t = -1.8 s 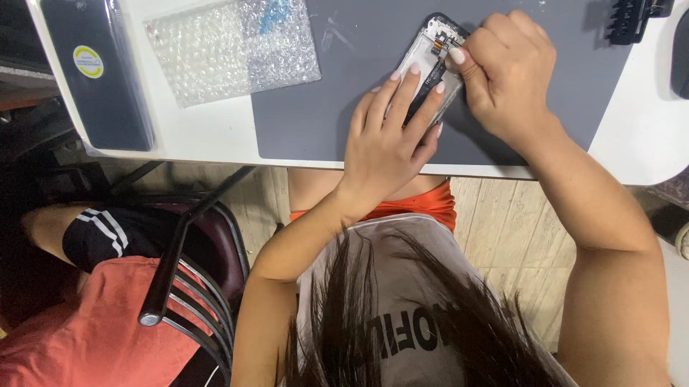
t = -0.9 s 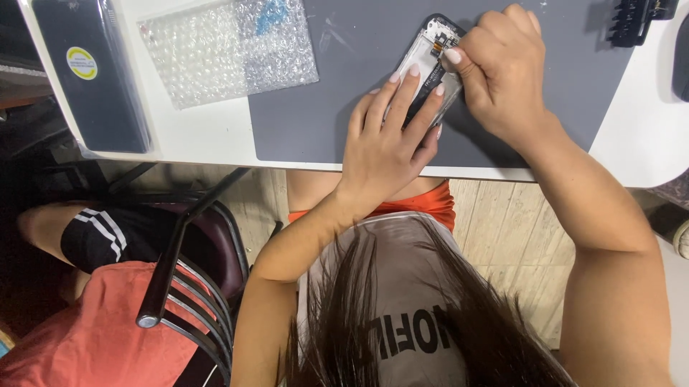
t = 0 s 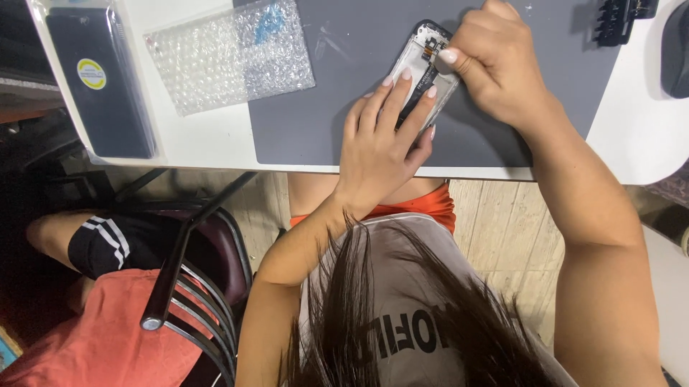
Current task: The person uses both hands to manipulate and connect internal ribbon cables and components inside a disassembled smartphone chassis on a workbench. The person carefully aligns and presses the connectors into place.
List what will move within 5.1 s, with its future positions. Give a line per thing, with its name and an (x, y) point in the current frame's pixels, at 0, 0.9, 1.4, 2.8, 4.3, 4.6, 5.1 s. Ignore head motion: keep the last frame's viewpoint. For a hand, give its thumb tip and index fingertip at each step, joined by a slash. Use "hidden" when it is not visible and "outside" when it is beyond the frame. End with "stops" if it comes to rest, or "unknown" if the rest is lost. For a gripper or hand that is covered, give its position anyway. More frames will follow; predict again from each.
right hand: (446, 47)/(461, 64) (433, 54)/(463, 70) (446, 49)/(451, 70) (453, 62)/(460, 67) (452, 61)/(469, 67) (458, 69)/(468, 70) (452, 61)/(486, 72)

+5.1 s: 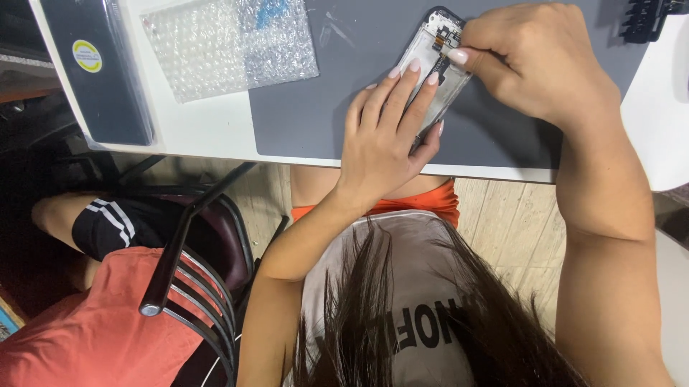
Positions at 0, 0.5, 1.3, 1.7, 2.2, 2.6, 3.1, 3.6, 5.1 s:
left hand: (436, 118)/(434, 79) (435, 118)/(431, 80) (435, 118)/(433, 80) (436, 118)/(432, 79) (436, 121)/(434, 82) (435, 120)/(434, 79) (434, 119)/(432, 80) (436, 119)/(431, 82) (446, 97)/(449, 83)
right hand: (467, 50)/(502, 63) (461, 47)/(494, 63) (462, 50)/(486, 65) (458, 50)/(487, 67) (464, 46)/(496, 65) (466, 52)/(495, 67) (457, 48)/(490, 73) (463, 53)/(492, 71) outside/(521, 32)

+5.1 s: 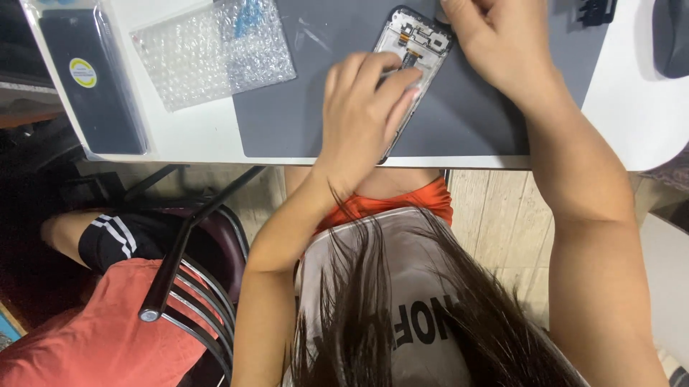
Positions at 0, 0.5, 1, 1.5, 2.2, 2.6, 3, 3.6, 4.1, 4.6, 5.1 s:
left hand: (414, 88)/(415, 74) (423, 55)/(425, 63) (427, 48)/(426, 57) (430, 51)/(427, 59) (419, 60)/(421, 68) (423, 51)/(430, 60) (435, 41)/(430, 53) (429, 57)/(429, 57) (436, 39)/(432, 49) (425, 58)/(422, 64) (430, 56)/(434, 63)
right hand: outside/(481, 24) outside/(469, 31) (426, 18)/(443, 24) (428, 20)/(449, 26) (422, 24)/(449, 27) (424, 22)/(450, 30) (424, 25)/(448, 33) (423, 22)/(448, 32) (427, 18)/(450, 34) (422, 21)/(449, 31) (422, 24)/(448, 32)

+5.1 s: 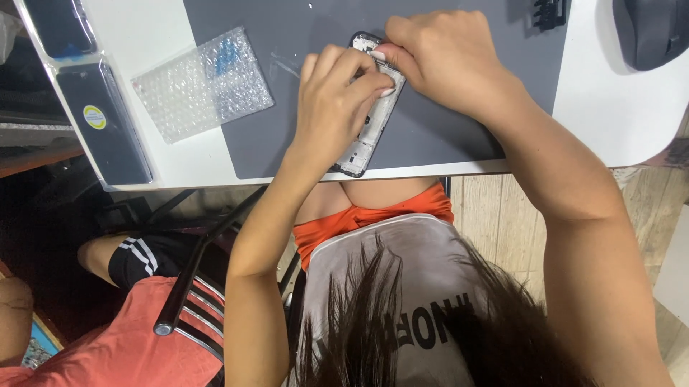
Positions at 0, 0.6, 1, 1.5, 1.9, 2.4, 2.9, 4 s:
left hand: (384, 78)/(388, 84) (373, 81)/(378, 90) (371, 87)/(375, 96) (370, 89)/(373, 95) (361, 84)/(366, 91) (329, 70)/(332, 76) (382, 95)/(353, 88) (375, 86)/(367, 89)
right hand: (383, 47)/(409, 51) (380, 48)/(408, 51) (380, 45)/(407, 50) (380, 59)/(407, 63) stops

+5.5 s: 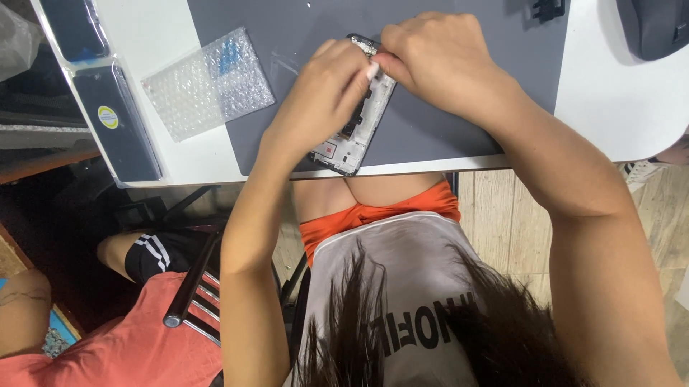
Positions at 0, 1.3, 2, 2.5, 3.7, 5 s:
disassembled smartphone chassis: (352, 105) (344, 106) (323, 99) (324, 103) (308, 116) (317, 77)
left hand: (371, 68)/(361, 83) (361, 117)/(357, 85) (322, 123)/(343, 111) (361, 117)/(349, 107) (302, 153)/(320, 148) (337, 149)/(328, 123)
right hand: (381, 56)/(407, 56) (375, 52)/(401, 57) (370, 84)/(376, 78) (378, 92)/(382, 86) (354, 109)/(356, 103) (349, 103)/(367, 114)

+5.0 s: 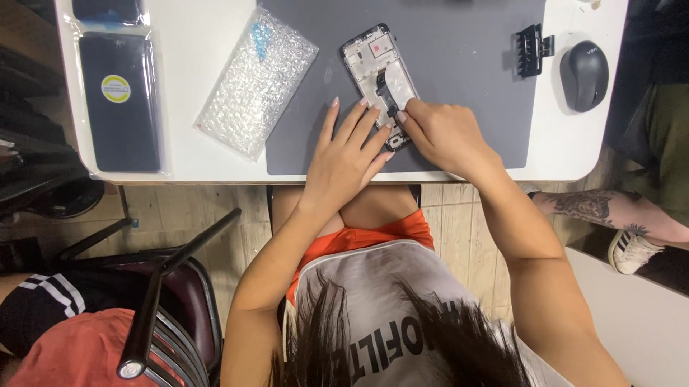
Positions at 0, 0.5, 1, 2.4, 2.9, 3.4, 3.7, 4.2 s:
left hand: (394, 150)/(390, 126) (394, 150)/(392, 124) (393, 150)/(391, 123) (393, 149)/(390, 122) (395, 148)/(386, 122) (391, 145)/(389, 128) (389, 139)/(388, 127) (395, 124)/(392, 124)
right hand: (406, 114)/(413, 127) (406, 113)/(412, 125) (401, 112)/(412, 124) (399, 111)/(410, 119) (400, 114)/(410, 125) (396, 109)/(415, 120) (396, 113)/(416, 122) (416, 97)/(433, 120)

